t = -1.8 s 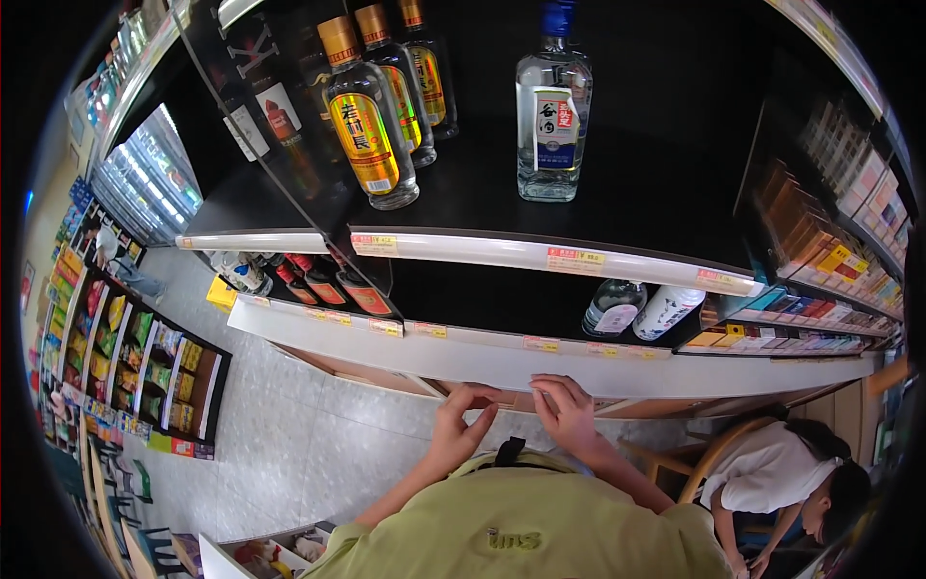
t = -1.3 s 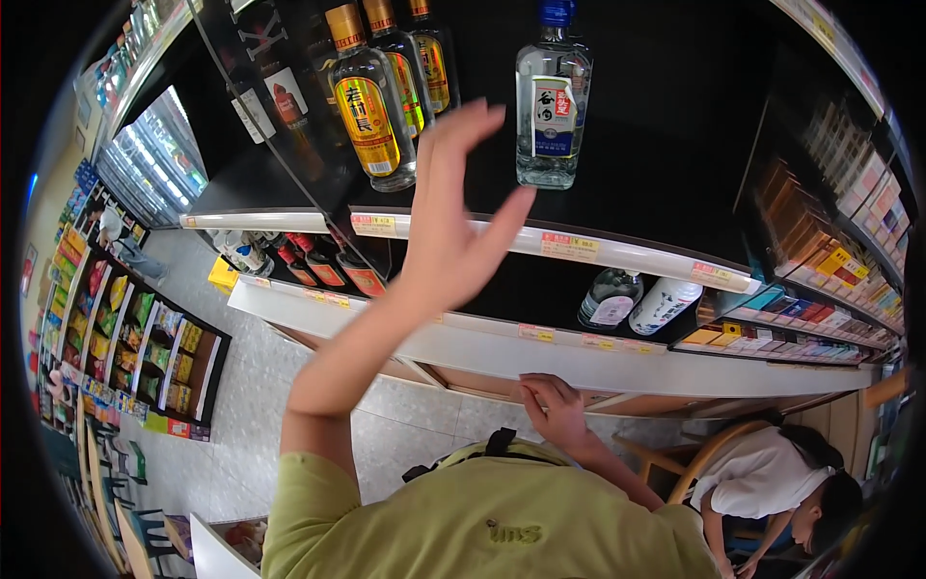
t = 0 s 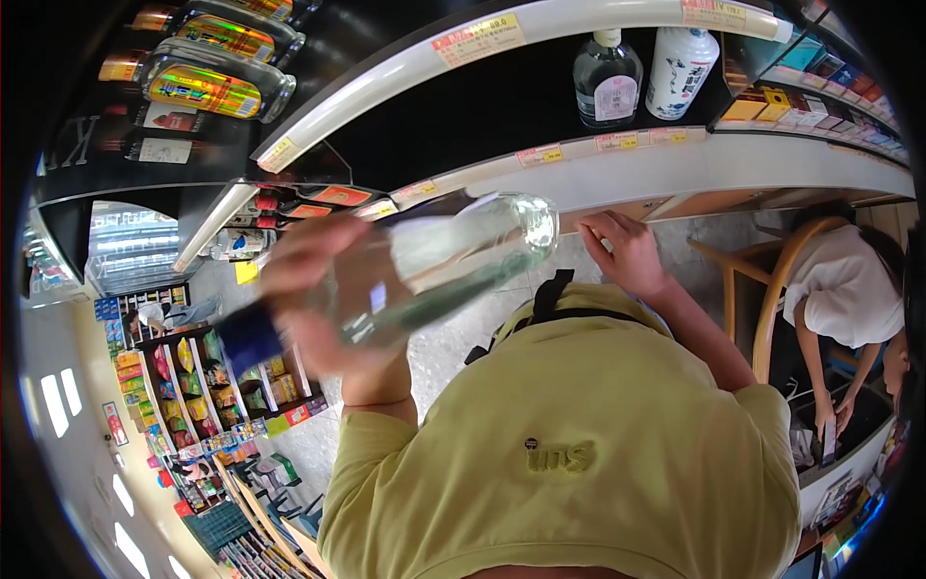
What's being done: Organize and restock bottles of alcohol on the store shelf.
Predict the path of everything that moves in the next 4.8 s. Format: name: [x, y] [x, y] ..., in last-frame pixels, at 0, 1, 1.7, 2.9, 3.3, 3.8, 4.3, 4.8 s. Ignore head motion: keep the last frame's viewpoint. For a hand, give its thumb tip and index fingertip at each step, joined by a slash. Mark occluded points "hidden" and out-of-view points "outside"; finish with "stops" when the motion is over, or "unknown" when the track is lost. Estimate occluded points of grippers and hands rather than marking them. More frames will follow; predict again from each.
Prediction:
clear liquor bottle with blue cap: [409, 275] [494, 94] [516, 85] stops
clear liquor bottle with blue cap: hidden hidden hidden outside outside outside [426, 253] [491, 120]
left hand: [286, 329]/[318, 266] [480, 64]/[478, 60] [495, 47]/[487, 40] outside unknown
right hand: [590, 230]/[590, 225] [618, 231]/[620, 224] [616, 225]/[619, 220] [584, 246]/[586, 241] [627, 246]/[630, 244] [614, 243]/[616, 237] [589, 251]/[590, 247] [612, 255]/[613, 253]

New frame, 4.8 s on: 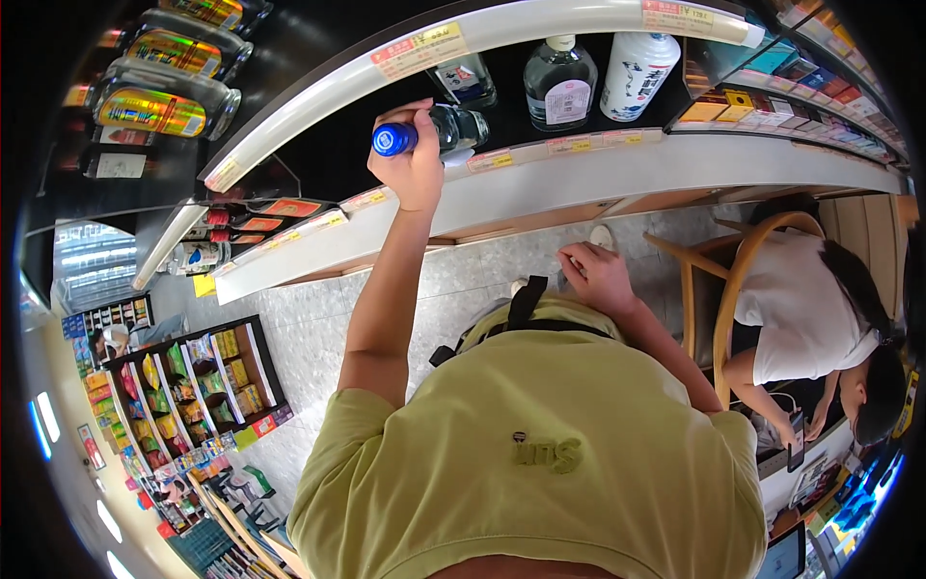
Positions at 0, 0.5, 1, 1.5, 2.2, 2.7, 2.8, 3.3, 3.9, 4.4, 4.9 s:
clear liquor bottle with blue cap: [440, 130] [466, 114] stops
left hand: [425, 110]/[422, 117] [446, 79]/[451, 79] [478, 71]/[459, 64] [469, 110]/[437, 90] [451, 271]/[448, 271] [463, 314]/[466, 317] [463, 308]/[463, 307] [467, 305]/[467, 306] [461, 317]/[461, 318] [460, 322]/[461, 324] [466, 324]/[466, 325]
right hand: [565, 260]/[566, 258] [566, 248]/[568, 244] [563, 248]/[564, 244] [556, 256]/[555, 252] [549, 265]/[551, 261] [549, 268]/[551, 264] [547, 270]/[548, 266] [536, 267]/[537, 263] [511, 274]/[513, 269] [508, 277]/[511, 272] [512, 261]/[514, 257]

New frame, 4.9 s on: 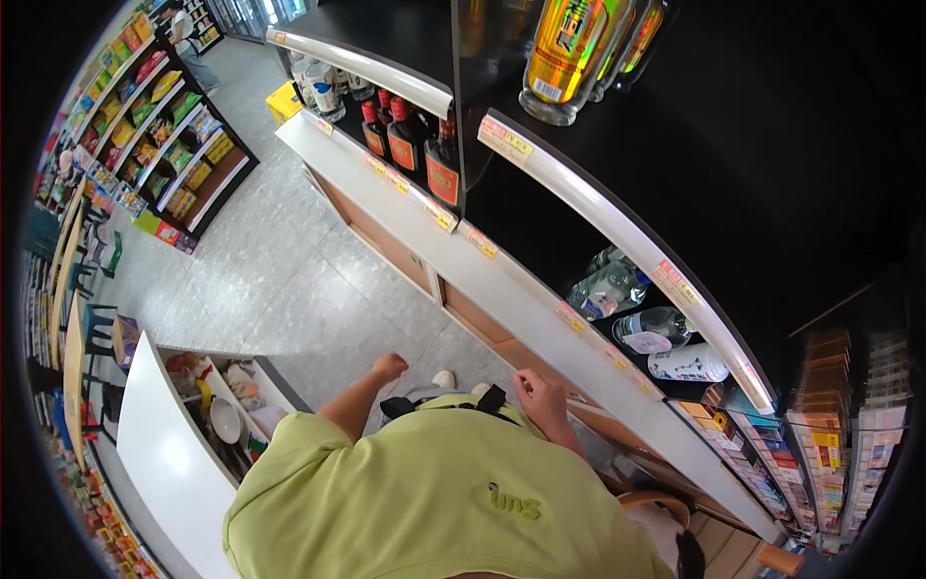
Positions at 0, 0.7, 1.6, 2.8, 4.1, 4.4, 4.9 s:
left hand: [407, 367]/[404, 367] [419, 369]/[416, 369] [420, 378]/[416, 377] [423, 365]/[418, 364] [420, 350]/[417, 350] [404, 341]/[401, 342] [393, 306]/[391, 308]
right hand: [516, 380]/[518, 378] [534, 389]/[535, 387] [535, 399]/[537, 397] [538, 393]/[539, 389] [534, 368]/[534, 366] [511, 345]/[515, 348] [521, 322]/[521, 349]

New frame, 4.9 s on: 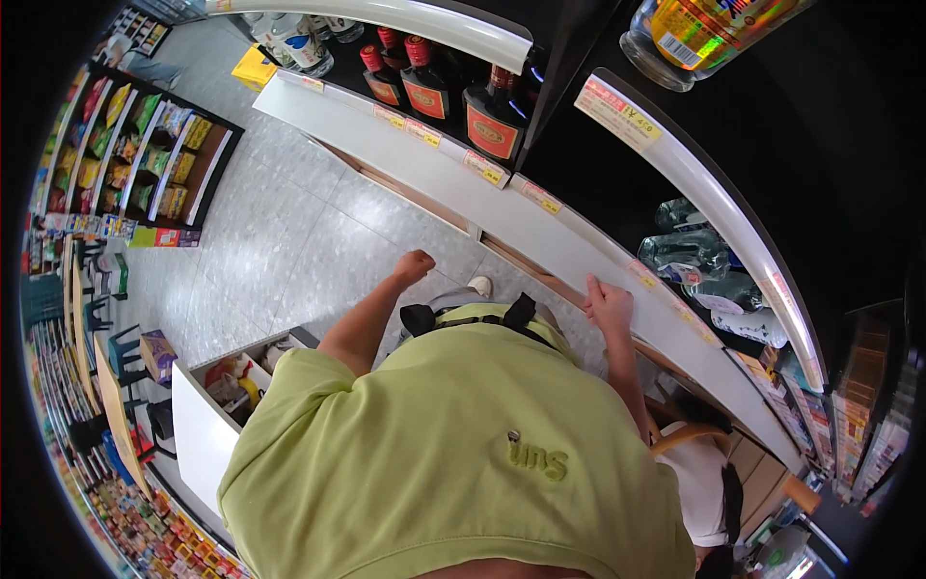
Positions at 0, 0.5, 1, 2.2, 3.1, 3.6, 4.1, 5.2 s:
gold-label liquor bottle with gold cap: [702, 29] [702, 29] [702, 29] [702, 29] [702, 29] [735, 17] [755, 42] [629, 205]
left hand: [434, 264]/[431, 264] [456, 252]/[455, 252] [492, 254]/[495, 247] [523, 275]/[532, 257] [507, 282]/[524, 256] [513, 284]/[526, 258] [531, 301]/[542, 274] [507, 301]/[512, 277]
right hand: [587, 278]/[587, 304] [593, 279]/[592, 305] [593, 279]/[592, 304] [571, 298]/[577, 303] unknown

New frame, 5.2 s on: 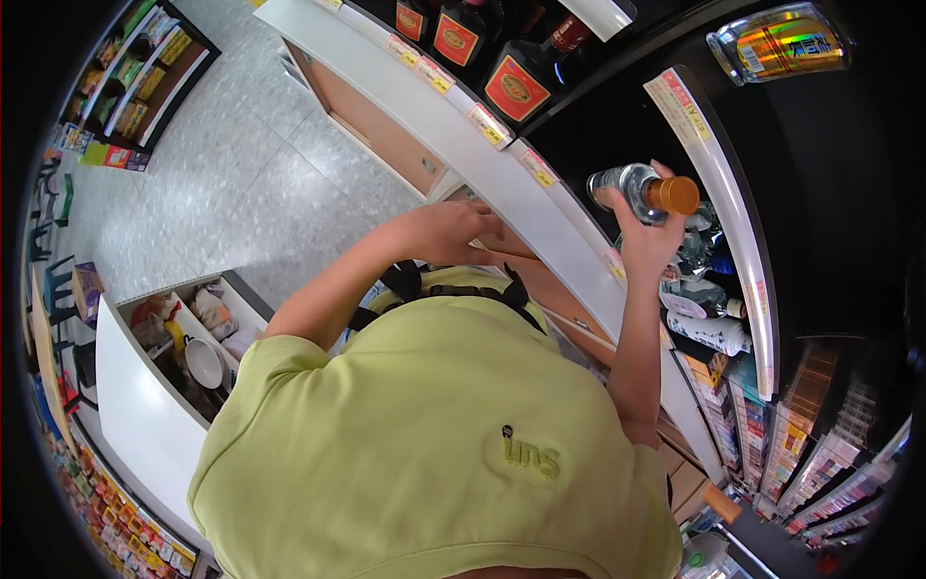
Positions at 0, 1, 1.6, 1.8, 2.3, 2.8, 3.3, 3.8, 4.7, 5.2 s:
gold-label liquor bottle with gold cap: [637, 191] [618, 100] [624, 99] [618, 93] stops
gold-label liquor bottle with gold cap: [781, 43] [781, 43] [781, 43] [781, 43] [781, 43] [783, 47] [809, 90] [788, 344] [634, 177] [616, 136]
left hand: [491, 262]/[497, 239] [472, 252]/[470, 230] [482, 257]/[482, 234] [485, 257]/[485, 234] [497, 264]/[500, 240] [476, 252]/[480, 228] [470, 253]/[477, 228] [482, 256]/[487, 233] stops
right hand: [610, 193]/[652, 170] [626, 81]/[661, 73] [631, 82]/[660, 76] [634, 103]/[656, 96] [818, 173]/[849, 161] [795, 31]/[811, 54] [803, 79]/[837, 89] [785, 453]/[839, 413] [611, 180]/[664, 169] [605, 135]/[647, 122]

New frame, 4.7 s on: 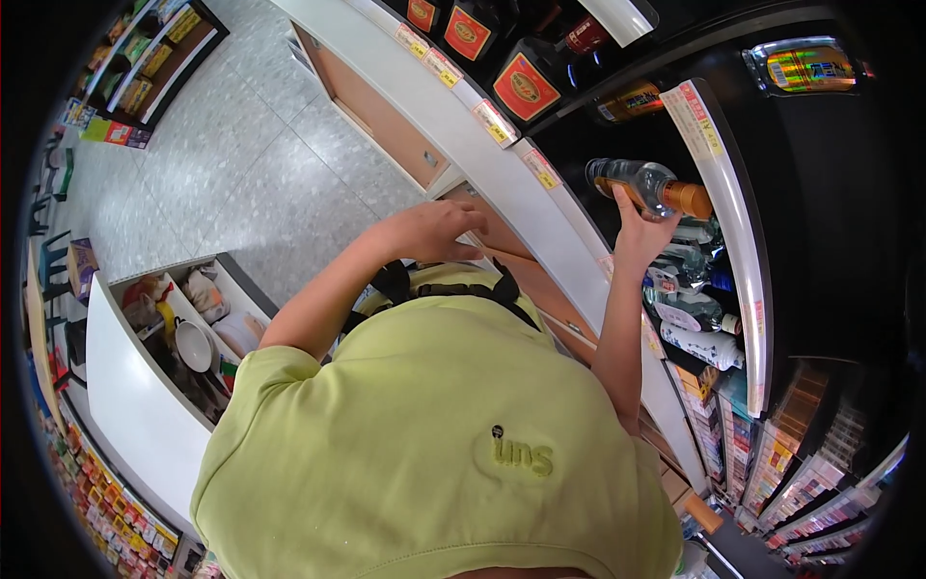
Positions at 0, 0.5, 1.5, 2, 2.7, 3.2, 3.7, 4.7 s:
gold-label liquor bottle with gold cap: [639, 185] [624, 142] [617, 128] [617, 128] [617, 128] [620, 129] [618, 126] [648, 119]
right hand: [617, 188]/[671, 181] [614, 141]/[656, 132] [665, 140]/[668, 135] [643, 117]/[658, 112] [646, 123]/[662, 115] [617, 152]/[643, 147] [587, 137]/[620, 136] [835, 207]/[841, 193]

